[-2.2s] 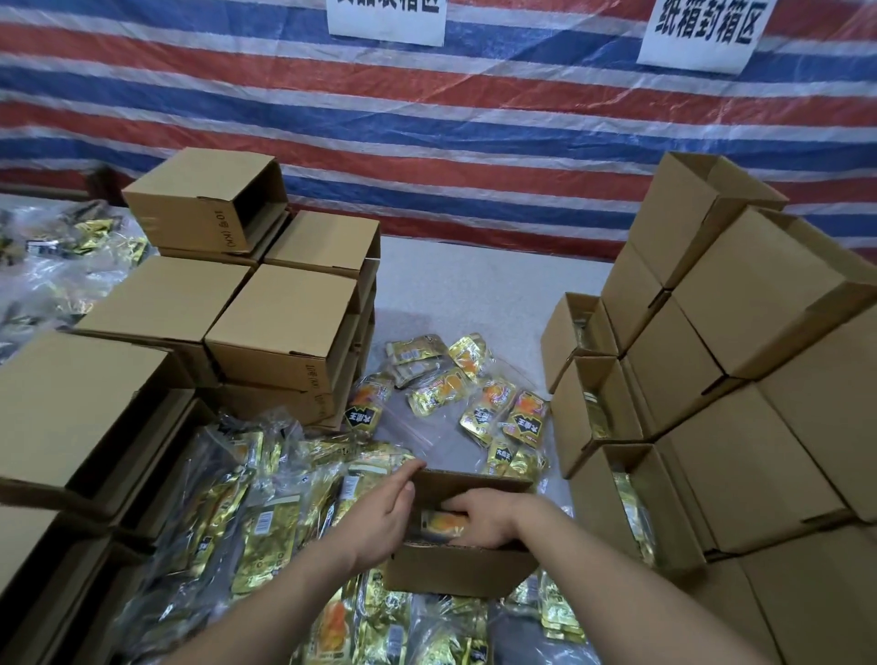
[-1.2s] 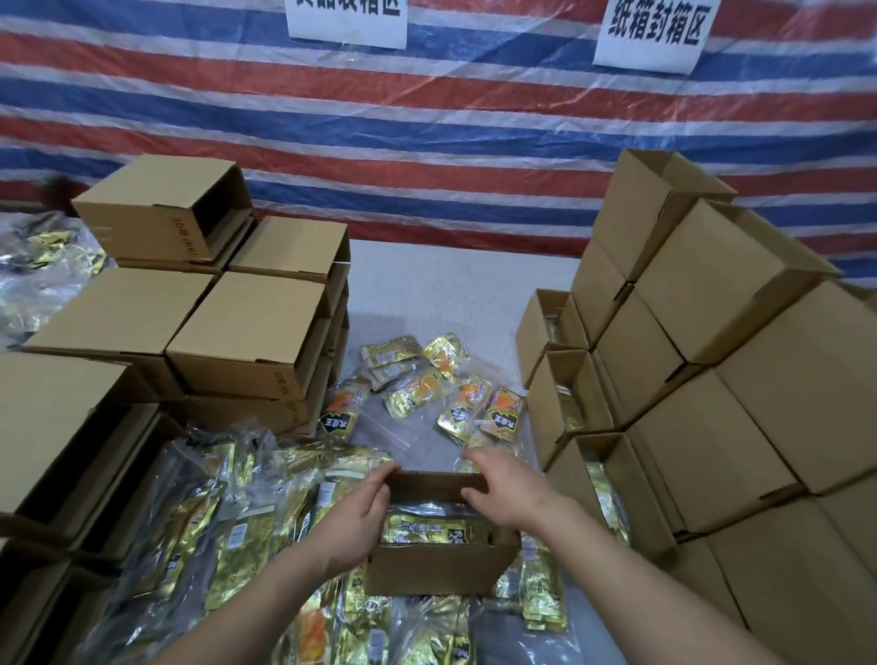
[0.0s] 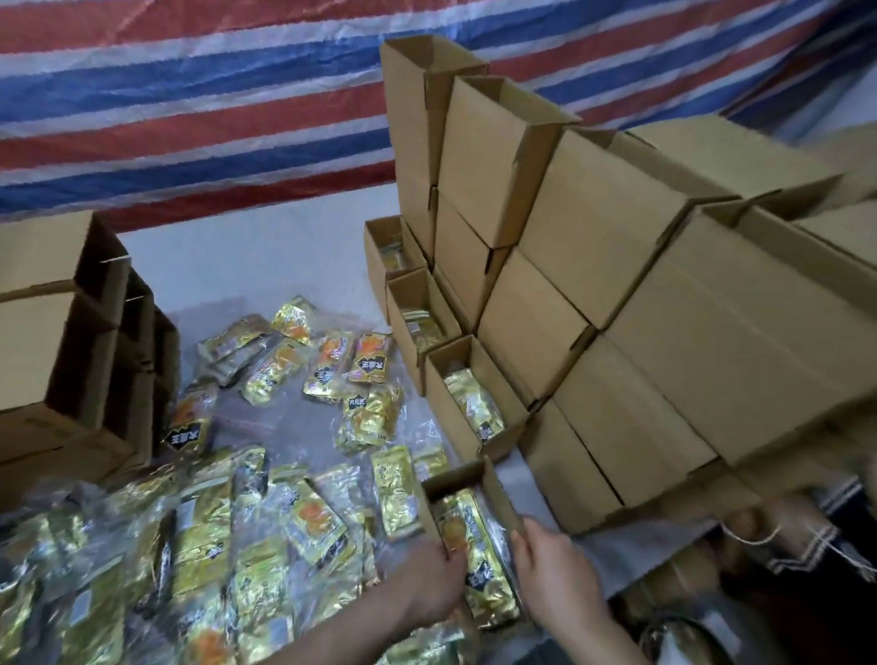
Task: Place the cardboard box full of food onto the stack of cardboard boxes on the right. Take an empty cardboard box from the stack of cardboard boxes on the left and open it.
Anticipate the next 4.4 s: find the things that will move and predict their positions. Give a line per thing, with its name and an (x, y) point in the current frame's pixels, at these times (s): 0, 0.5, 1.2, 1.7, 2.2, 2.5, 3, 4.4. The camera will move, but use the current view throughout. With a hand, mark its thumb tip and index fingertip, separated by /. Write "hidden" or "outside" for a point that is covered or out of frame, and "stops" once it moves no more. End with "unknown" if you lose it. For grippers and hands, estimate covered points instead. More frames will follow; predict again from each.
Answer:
small brown cardboard box: (476, 548) (521, 498) (549, 481) stops
small brown cardboard box: outside outside outside outside outside outside outside (39, 173)
clear bag of gold snack packets: (476, 555) (523, 493) hidden hidden hidden hidden hidden hidden
left hand: (457, 546)/(454, 581) (514, 504)/(511, 523) (385, 461)/(385, 488) (196, 531)/(198, 560) (13, 582)/outside outside outside outside
right hand: (510, 527)/(513, 540) (552, 489)/(559, 479) (445, 446)/(444, 429) (274, 526)/(276, 503) (200, 533)/(204, 501) (152, 504)/(155, 469) outside outside

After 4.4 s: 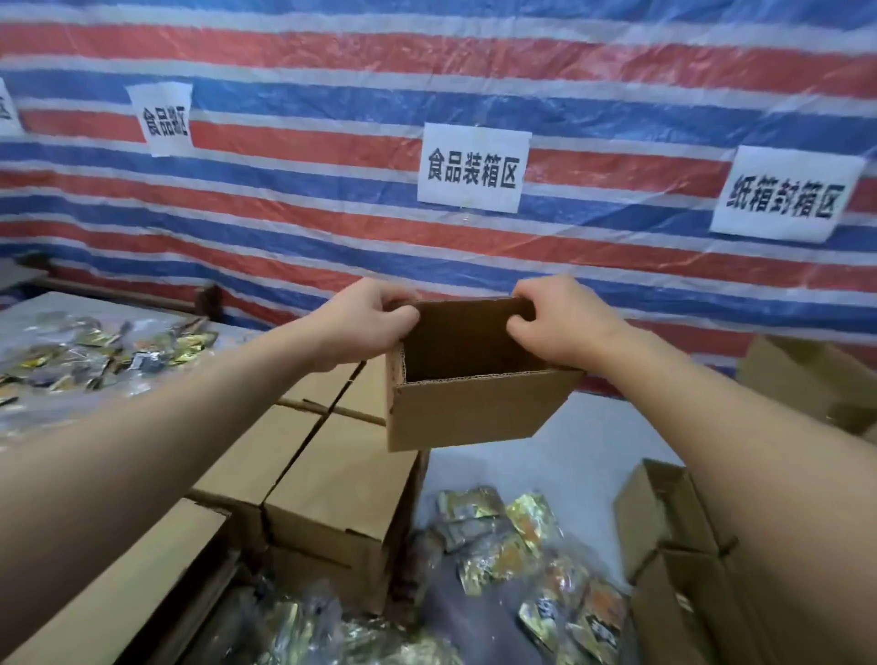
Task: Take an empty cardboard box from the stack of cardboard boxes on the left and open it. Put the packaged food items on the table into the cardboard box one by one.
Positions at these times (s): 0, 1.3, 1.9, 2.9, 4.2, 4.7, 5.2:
small brown cardboard box: (476, 373) outside outside outside outside outside outside
clear bag of gold snack packets: outside outside outside outside outside (590, 597) (640, 652)
left hand: (417, 304)/(436, 316) outside (535, 614)/(531, 621) outside outside (597, 572)/(593, 609) (603, 588)/(625, 592)
right hand: (508, 317)/(513, 322) outside (601, 659)/(592, 642) (589, 650)/(594, 615) (615, 653)/(614, 616) (637, 599)/(617, 569) (629, 580)/(611, 574)

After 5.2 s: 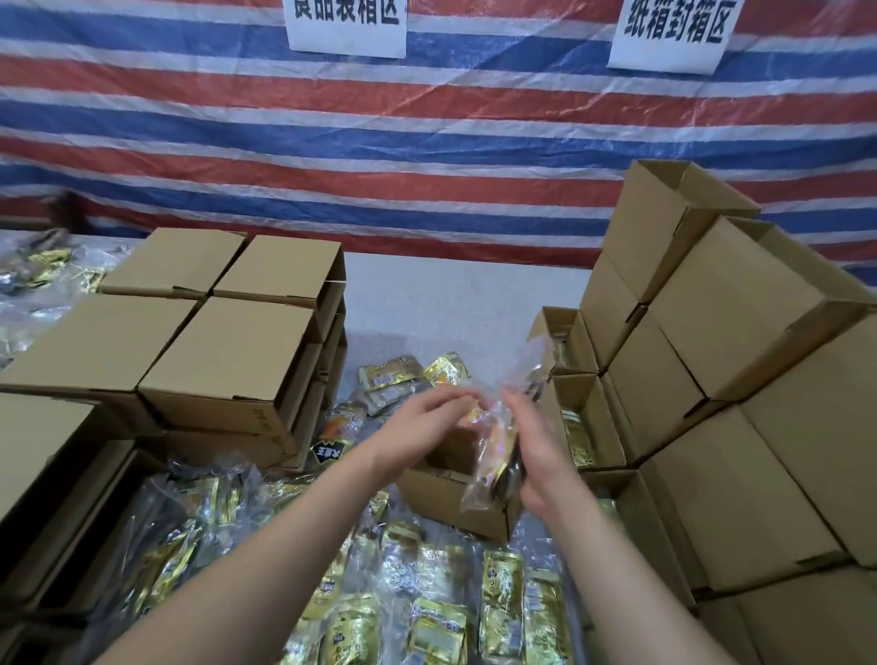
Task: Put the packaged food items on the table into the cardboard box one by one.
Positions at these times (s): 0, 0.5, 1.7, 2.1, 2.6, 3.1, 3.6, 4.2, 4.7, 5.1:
clear bag of gold snack packets: (499, 439) (436, 431) (442, 487) (458, 478) (458, 478) (458, 478) (458, 478) (458, 478) hidden hidden
clear bag of gold snack packets: (354, 632) (354, 632) (354, 632) (354, 632) (354, 632) outside (416, 452) (487, 388) (414, 426) (412, 436)
left hand: (472, 399)/(491, 398) (421, 457)/(424, 454) (411, 492)/(408, 481) (409, 460)/(403, 462) (371, 627)/(423, 595) (354, 656)/(391, 609) (451, 414)/(455, 429) (413, 424)/(395, 413) (402, 473)/(404, 491) (404, 471)/(407, 491)
right hand: (496, 389)/(486, 391) (429, 442)/(436, 449) (432, 487)/(434, 515) (475, 447)/(466, 448) (481, 463)/(472, 463) (473, 512)/(460, 518) (448, 426)/(436, 410) (486, 392)/(496, 367) (437, 469)/(432, 464) (434, 476)/(440, 488)

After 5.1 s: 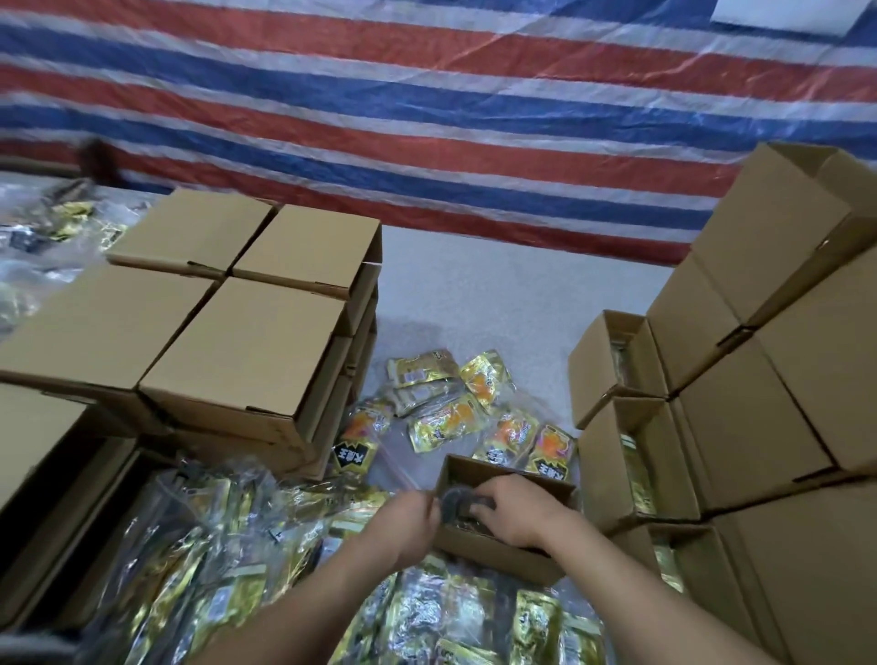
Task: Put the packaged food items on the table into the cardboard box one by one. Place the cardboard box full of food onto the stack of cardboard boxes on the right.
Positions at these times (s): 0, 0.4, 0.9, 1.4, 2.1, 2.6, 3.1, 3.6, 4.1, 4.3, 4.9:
small brown cardboard box: (502, 521) (505, 517) (505, 518) (502, 515) (578, 519) (773, 645) (712, 419) (670, 302) (662, 311) stops
clear bag of gold snack packets: (469, 507) (461, 511) (480, 512) (504, 511) (585, 537) outside (718, 438) (668, 284) (661, 284) (659, 282) (662, 296)
left hand: (437, 498)/(437, 518) (437, 502)/(435, 524) (437, 499)/(435, 516) (462, 493)/(443, 548) (601, 494)/(542, 537) (797, 647)/outside (741, 455)/(668, 396) (675, 302)/(665, 312) (666, 301)/(652, 307) (670, 302)/(656, 308) (664, 279)/(630, 299)
right hand: (470, 504)/(475, 516) (445, 484)/(439, 507) (492, 504)/(498, 512) (539, 485)/(522, 464) (663, 548)/(656, 526) outside (830, 451)/(817, 449) (684, 302)/(671, 307) (681, 291)/(669, 302) (683, 289)/(668, 296) (679, 295)/(676, 304)

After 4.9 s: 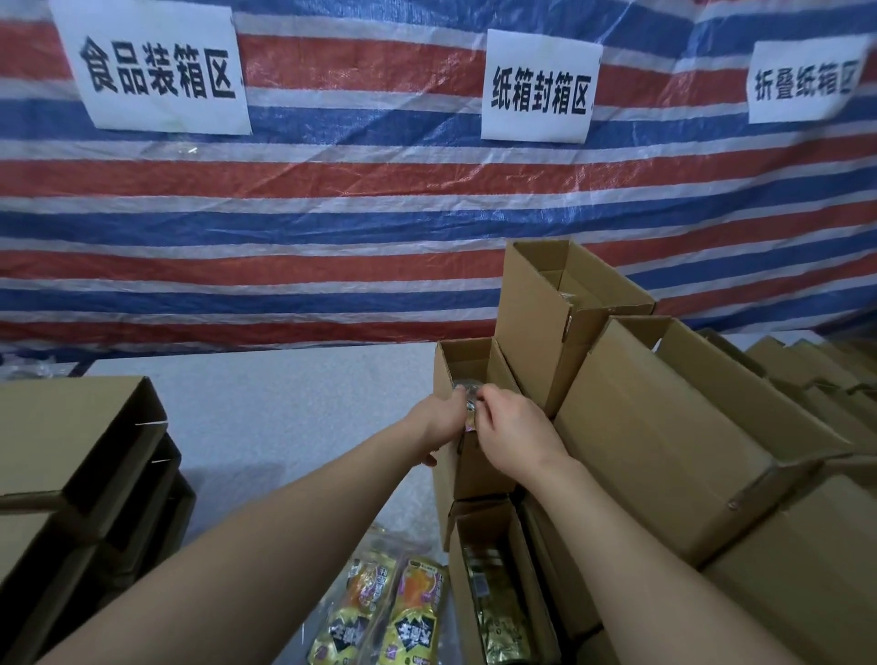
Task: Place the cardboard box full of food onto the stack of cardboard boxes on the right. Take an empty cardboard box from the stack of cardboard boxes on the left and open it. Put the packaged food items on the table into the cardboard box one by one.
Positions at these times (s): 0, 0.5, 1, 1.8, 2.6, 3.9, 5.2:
left hand: (460, 388)/(445, 408) (371, 441)/(373, 471) (93, 515)/(140, 512) outside outside outside outside
right hand: (476, 403)/(476, 412) (413, 455)/(427, 422) (242, 467)/(274, 420) outside outside outside outside

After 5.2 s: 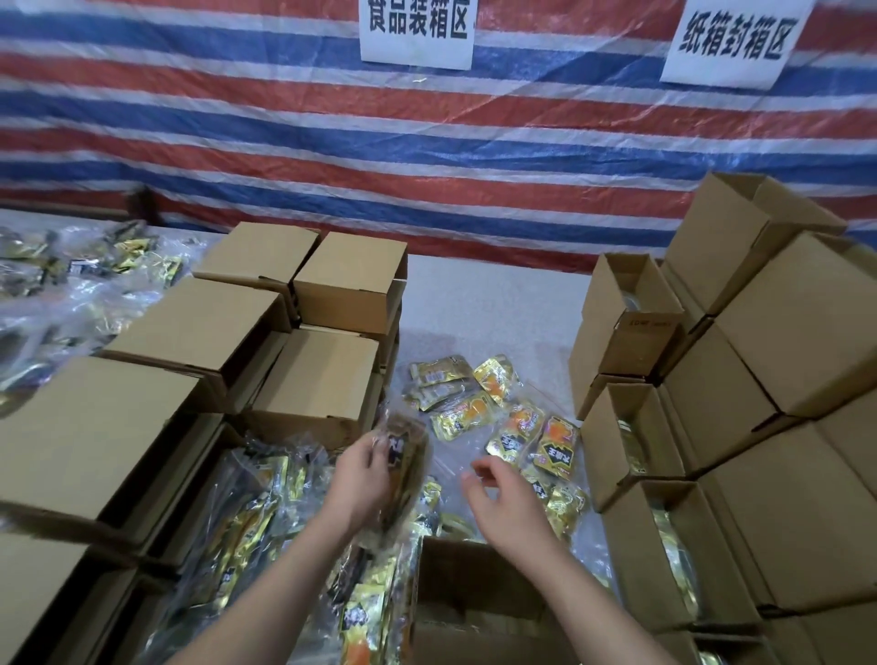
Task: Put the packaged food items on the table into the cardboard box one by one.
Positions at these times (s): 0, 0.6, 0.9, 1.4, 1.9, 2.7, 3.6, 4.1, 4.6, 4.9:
small brown cardboard box: (486, 603) (486, 603) (486, 603) (490, 633) (496, 635) (497, 637) (498, 637) (487, 640) (467, 635) (467, 635)
clear bag of gold snack packets: (397, 473) (500, 391) (531, 423) (493, 537) (456, 620) (462, 627) (481, 636) stops
clear bag of gold snack packets: (240, 537) (240, 537) (240, 537) (240, 537) (240, 537) (240, 537) (240, 537) (240, 523) (242, 519) (327, 418)
left hand: (386, 435)/(399, 446) (485, 339)/(534, 353) (510, 369)/(525, 365) (439, 535)/(439, 534) (441, 536)/(440, 573) (441, 539)/(440, 575) (417, 523)/(425, 533) (274, 541)/(234, 509) (250, 526)/(236, 517) (348, 438)/(346, 427)
right hand: (460, 469)/(466, 458) (477, 354)/(469, 352) (515, 374)/(502, 364) (478, 536)/(457, 501) (468, 633)/(457, 625) (460, 610)/(484, 641) (509, 531)/(512, 560) (471, 512)/(491, 549) (458, 499)/(471, 538) (387, 440)/(399, 416)

